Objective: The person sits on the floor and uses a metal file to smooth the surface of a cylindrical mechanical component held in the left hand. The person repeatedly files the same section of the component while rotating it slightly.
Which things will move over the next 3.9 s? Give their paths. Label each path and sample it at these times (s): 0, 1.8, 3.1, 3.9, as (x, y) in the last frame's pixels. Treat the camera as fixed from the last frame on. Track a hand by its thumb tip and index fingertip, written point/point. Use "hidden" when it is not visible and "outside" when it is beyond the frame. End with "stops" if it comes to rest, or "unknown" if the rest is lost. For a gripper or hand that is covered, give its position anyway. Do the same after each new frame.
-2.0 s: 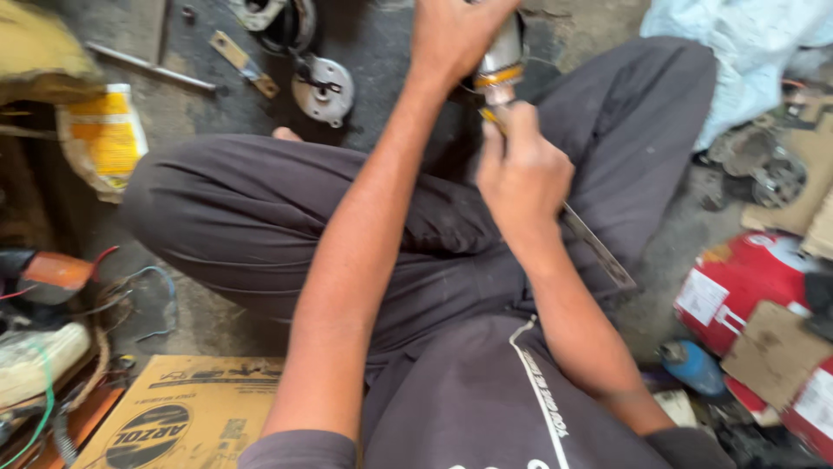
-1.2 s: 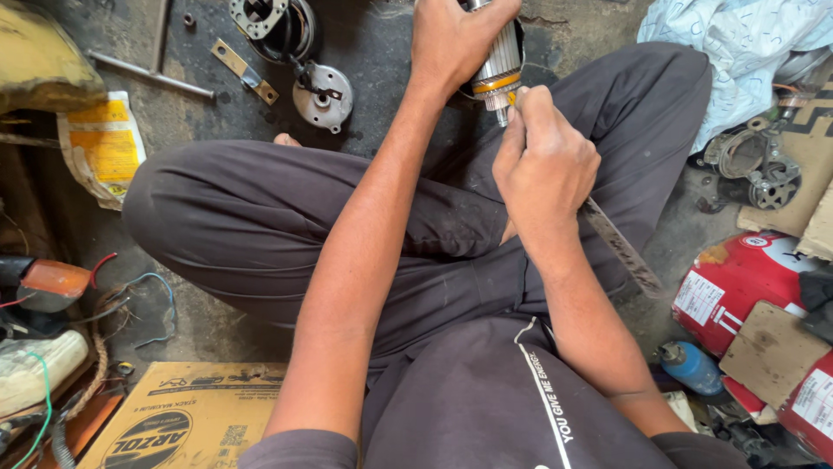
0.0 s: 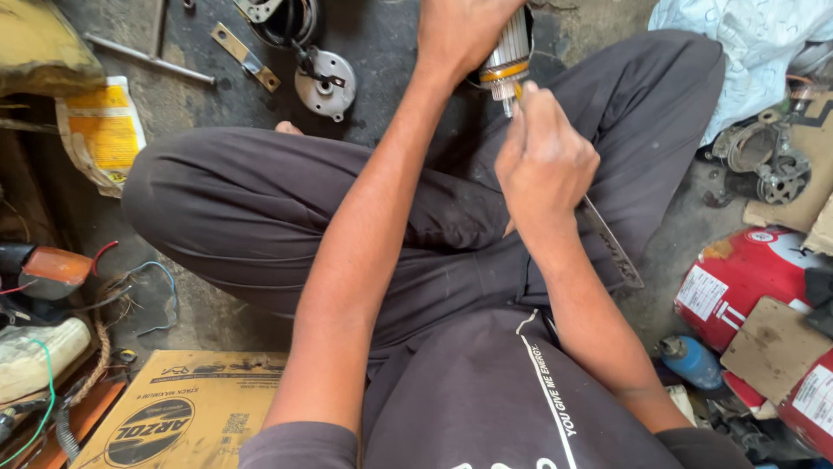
metal motor armature with yellow band: hidden (509, 39) (493, 13) outside
hacksaw blade with yellow tip: (581, 195) (588, 198) (557, 223) (548, 210)
right hand: (521, 111)/(529, 95) (524, 109)/(530, 98) (549, 118)/(564, 119) (537, 116)/(546, 101)

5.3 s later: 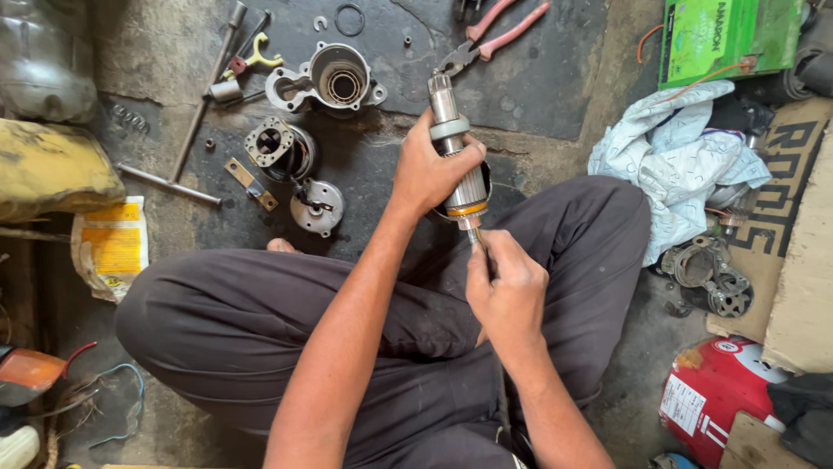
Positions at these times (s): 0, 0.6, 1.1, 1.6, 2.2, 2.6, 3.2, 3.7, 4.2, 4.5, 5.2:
right hand: (478, 242)/(481, 234) (479, 248)/(483, 240) (479, 242)/(484, 244) (476, 241)/(481, 239) (482, 255)/(488, 251) stops

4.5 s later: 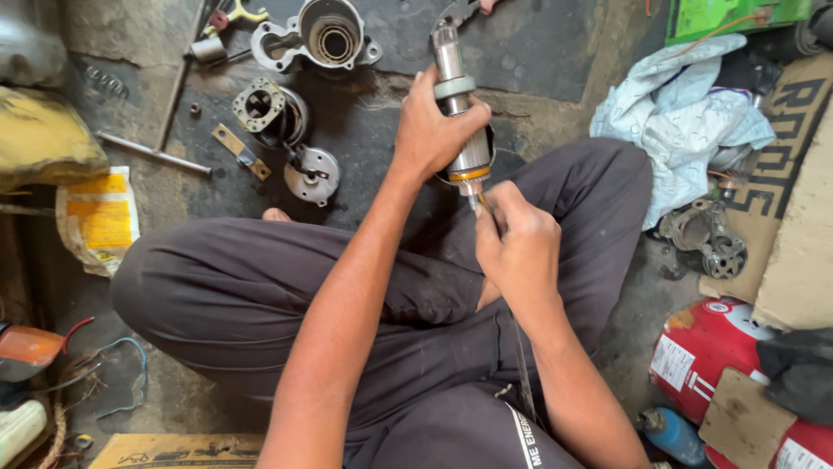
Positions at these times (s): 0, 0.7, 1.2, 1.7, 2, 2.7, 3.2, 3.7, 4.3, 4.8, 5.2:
hacksaw blade with yellow tip: (512, 315) (500, 308) (497, 303) (498, 309) (542, 354) (593, 241) (588, 236) (593, 249) (545, 274) (554, 275) (639, 326)
right hand: (478, 201)/(487, 201) (480, 200)/(488, 202) (479, 199)/(488, 201) (477, 194)/(486, 200) (508, 244)/(517, 243) (487, 195)/(492, 192) (482, 192)/(486, 189) (479, 191)/(487, 183) (480, 194)/(490, 182) (476, 186)/(487, 179) (530, 249)/(534, 244)

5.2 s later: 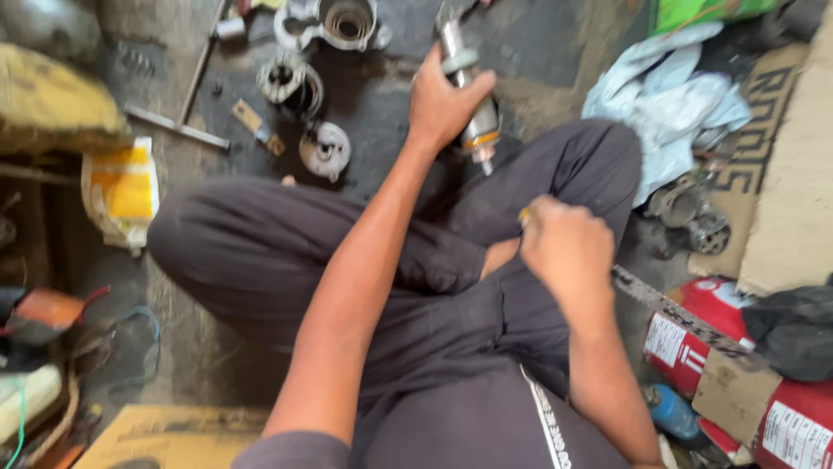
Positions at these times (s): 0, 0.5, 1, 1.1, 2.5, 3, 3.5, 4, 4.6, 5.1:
hacksaw blade with yellow tip: (635, 288) (571, 239) (568, 238) (567, 241) (565, 242) (561, 235) (560, 240) (554, 232) (554, 230) (557, 238)
left hand: (492, 75)/(463, 46) (489, 78)/(466, 57) (489, 82)/(467, 65) (488, 81)/(466, 64) (495, 89)/(465, 54) (488, 82)/(457, 58) stops
right hand: (533, 221)/(537, 217) (504, 159)/(512, 152) (496, 159)/(505, 158) (495, 164)/(502, 162) (501, 161)/(509, 157) (503, 163)/(510, 160) (500, 166)/(505, 162) stops

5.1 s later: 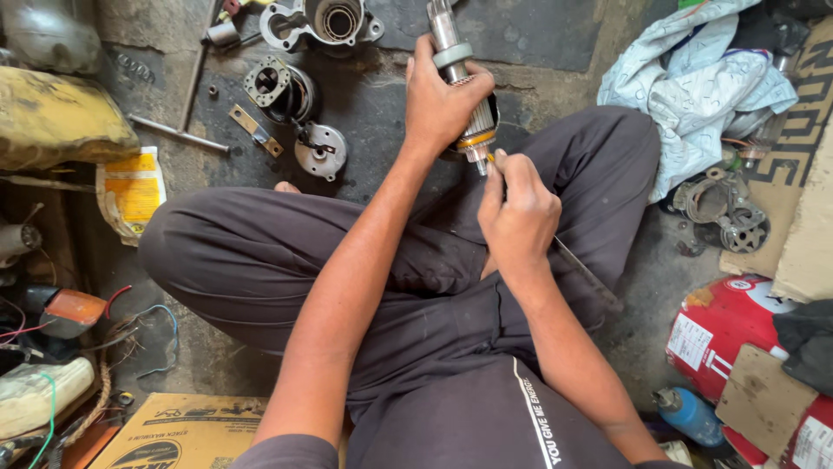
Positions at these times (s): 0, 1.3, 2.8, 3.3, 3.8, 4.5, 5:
hacksaw blade with yellow tip: (554, 236) (548, 231) (524, 214) (512, 206) (513, 211) (508, 207) (528, 207)
right hand: (491, 160)/(498, 162) (490, 156)/(497, 156) (490, 161)/(498, 162) (491, 163)/(499, 164) (487, 157)/(495, 156) (489, 164)/(496, 165) (510, 174)/(517, 157)

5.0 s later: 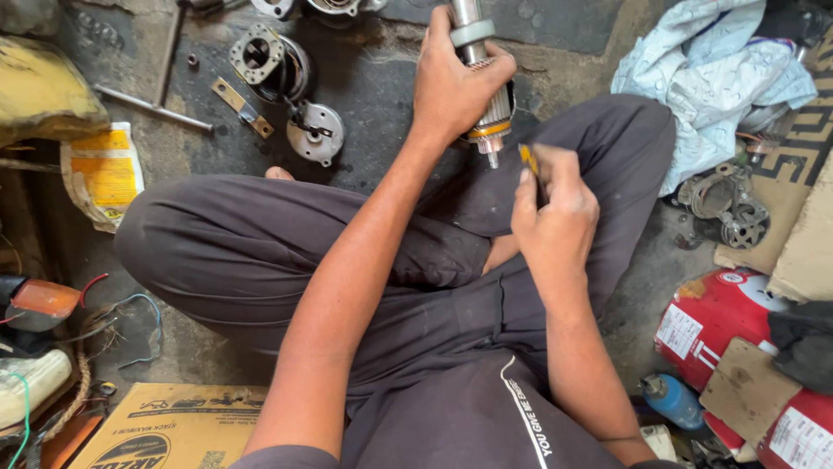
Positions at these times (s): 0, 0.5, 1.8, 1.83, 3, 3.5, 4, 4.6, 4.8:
hacksaw blade with yellow tip: (544, 208) (577, 237) (582, 249) (587, 249) (578, 244) (574, 244) (576, 246) (573, 239) (575, 234)
right hand: (526, 172)/(536, 155) (513, 159)/(522, 155) (517, 164)/(525, 158) (520, 165)/(529, 158) (514, 161)/(527, 153) (512, 160)/(526, 154) (511, 158)/(522, 154) (510, 159)/(517, 155) (509, 152)/(515, 149)

